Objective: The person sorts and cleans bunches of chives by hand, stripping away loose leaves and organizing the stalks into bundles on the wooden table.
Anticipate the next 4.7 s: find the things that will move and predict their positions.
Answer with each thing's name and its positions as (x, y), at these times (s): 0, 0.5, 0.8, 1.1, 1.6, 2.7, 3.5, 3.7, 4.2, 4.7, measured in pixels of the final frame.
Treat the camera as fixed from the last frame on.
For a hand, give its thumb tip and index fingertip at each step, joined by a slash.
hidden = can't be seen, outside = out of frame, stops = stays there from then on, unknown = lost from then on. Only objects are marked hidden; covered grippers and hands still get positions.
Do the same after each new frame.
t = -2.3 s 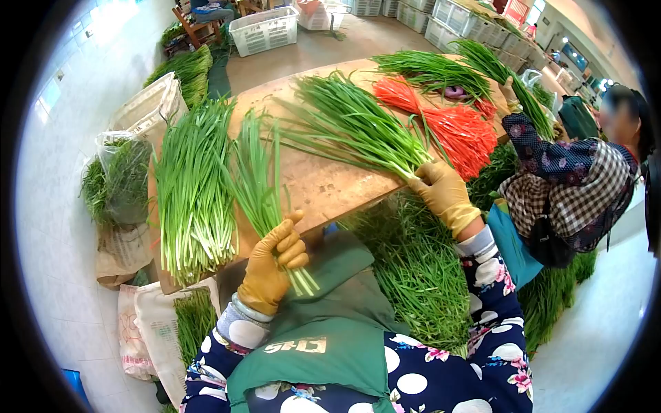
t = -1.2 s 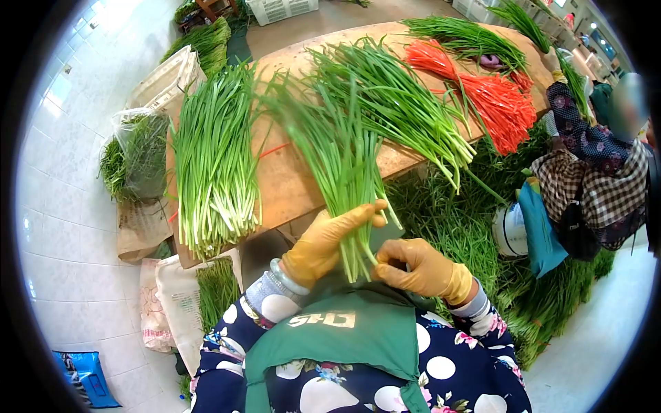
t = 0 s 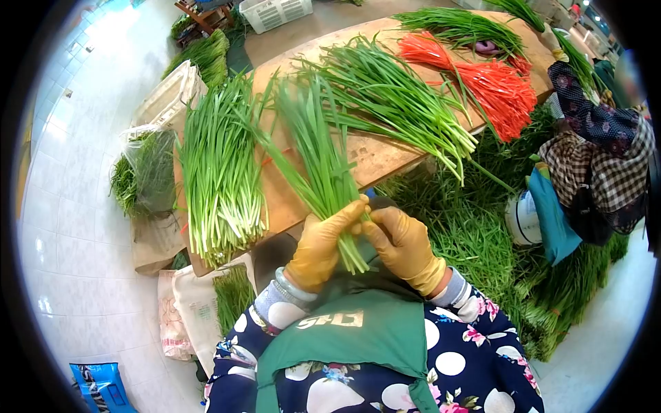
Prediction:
bunch of green chives: (323, 176) (273, 180) (265, 185) (288, 180) (309, 180) (294, 174) (304, 167) (295, 174) (296, 178) (316, 182)
few chive stalks: (343, 170) (314, 172) (322, 178) (328, 179) hidden hidden hidden hidden hidden hidden
left hand: (356, 206)/(360, 200) (289, 186)/(306, 182) (304, 207)/(314, 203) (326, 211)/(331, 212) (347, 212)/(350, 202) (305, 205)/(331, 173) (344, 190)/(356, 189) (318, 192)/(341, 185) (334, 212)/(348, 204) (359, 211)/(370, 205)
right hand: (370, 227)/(373, 221) (377, 220)/(379, 227) (347, 208)/(337, 224) (346, 207)/(341, 219) (396, 233)/(392, 244) (413, 242)/(422, 238) (417, 237)/(424, 238) (445, 217)/(457, 205) (416, 171)/(426, 170) (387, 244)/(377, 229)

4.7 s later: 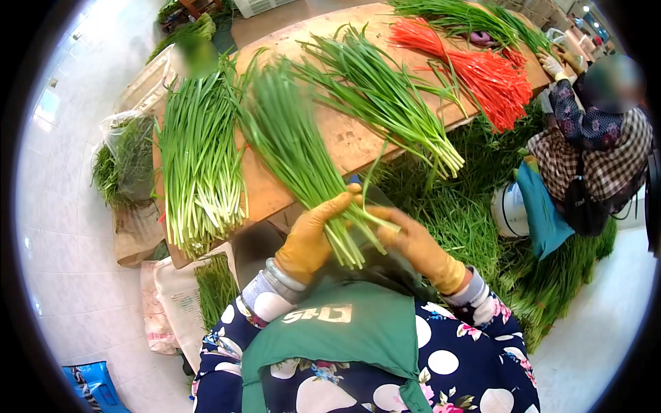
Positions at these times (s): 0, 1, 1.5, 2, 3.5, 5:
bunch of green chives: (299, 165) (305, 171) (303, 170) (305, 168) (274, 157) (284, 165)
left hand: (346, 196)/(357, 190) (340, 203)/(346, 190) (341, 213)/(346, 199) (337, 215)/(345, 207) (307, 184)/(325, 174) (317, 186)/(336, 179)
right hand: (376, 232)/(364, 215) (365, 234)/(371, 229) (358, 236)/(370, 235) (355, 188)/(341, 200) (449, 157)/(462, 146) (436, 255)/(438, 265)

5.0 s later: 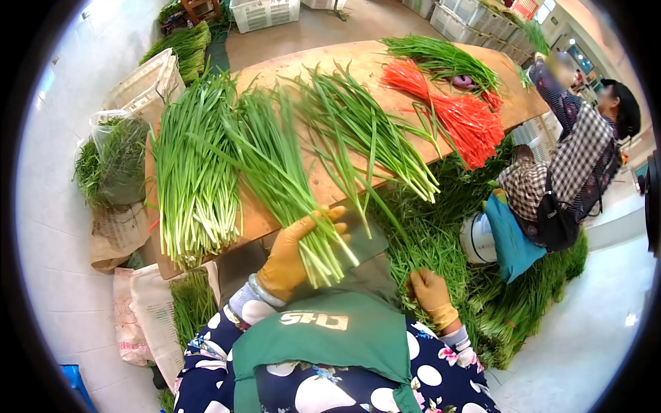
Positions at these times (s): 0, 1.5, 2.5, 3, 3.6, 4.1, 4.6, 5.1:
bunch of green chives: (284, 191) (261, 178) (293, 189) (282, 184) (306, 187) (277, 177) (294, 180) (299, 183)
loose pile of chives: (377, 134) (373, 131) (391, 141) (391, 141) (391, 141) (383, 133) (401, 141) (401, 141)
left hand: (313, 213)/(329, 207) (291, 211)/(301, 205) (327, 221)/(334, 213) (309, 216)/(321, 203) (335, 224)/(342, 211) (302, 211)/(314, 198) (318, 213)/(331, 207) (336, 223)/(345, 210)
right hand: (410, 277)/(412, 286) (398, 189)/(410, 191) (348, 254)/(347, 256) (404, 202)/(414, 200) (354, 267)/(359, 286) (428, 180)/(435, 181) (388, 244)/(390, 237) (395, 226)/(401, 227)

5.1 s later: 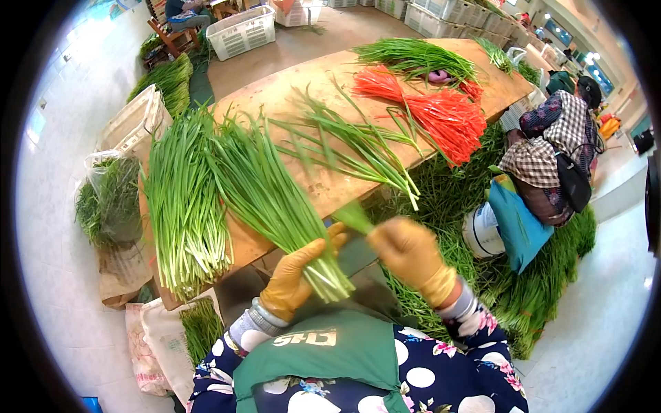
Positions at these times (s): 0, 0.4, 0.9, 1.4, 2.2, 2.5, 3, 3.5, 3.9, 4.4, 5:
bunch of green chives: (277, 206) (268, 201) (276, 206) (289, 215) (285, 205) (284, 204) (291, 198) (282, 198) (276, 191) (293, 196) (303, 203)
loose pile of chives: (370, 150) (365, 145) (372, 136) (372, 136) (372, 136) (372, 136) (372, 136) (372, 136) (372, 136) (366, 198) hidden
left hand: (318, 241)/(327, 227) (291, 232)/(310, 208) (315, 235)/(321, 227) (323, 250)/(337, 242) (326, 238)/(329, 226) (317, 235)/(327, 221) (313, 234)/(328, 225) (322, 238)/(332, 224) (304, 230)/(319, 206) (331, 231)/(335, 220) (342, 236)/(342, 231)
right hand: (376, 237)/(384, 237) (406, 200)/(420, 203) (385, 216)/(377, 236) (370, 250)/(357, 269) (368, 264)/(369, 267) (421, 255)/(427, 248) (349, 278)/(361, 277) (372, 223)/(381, 227) (398, 193)/(405, 188) (379, 218)/(383, 213) (364, 263)/(366, 256)

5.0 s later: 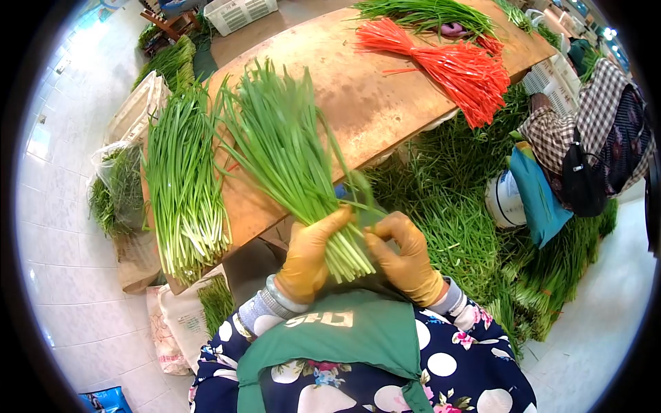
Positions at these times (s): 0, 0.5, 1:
left hand: (343, 210)/(344, 203) (344, 222)/(343, 205) (337, 228)/(334, 211)
right hand: (370, 240)/(373, 232) (357, 222)/(348, 232) (439, 243)/(447, 227)

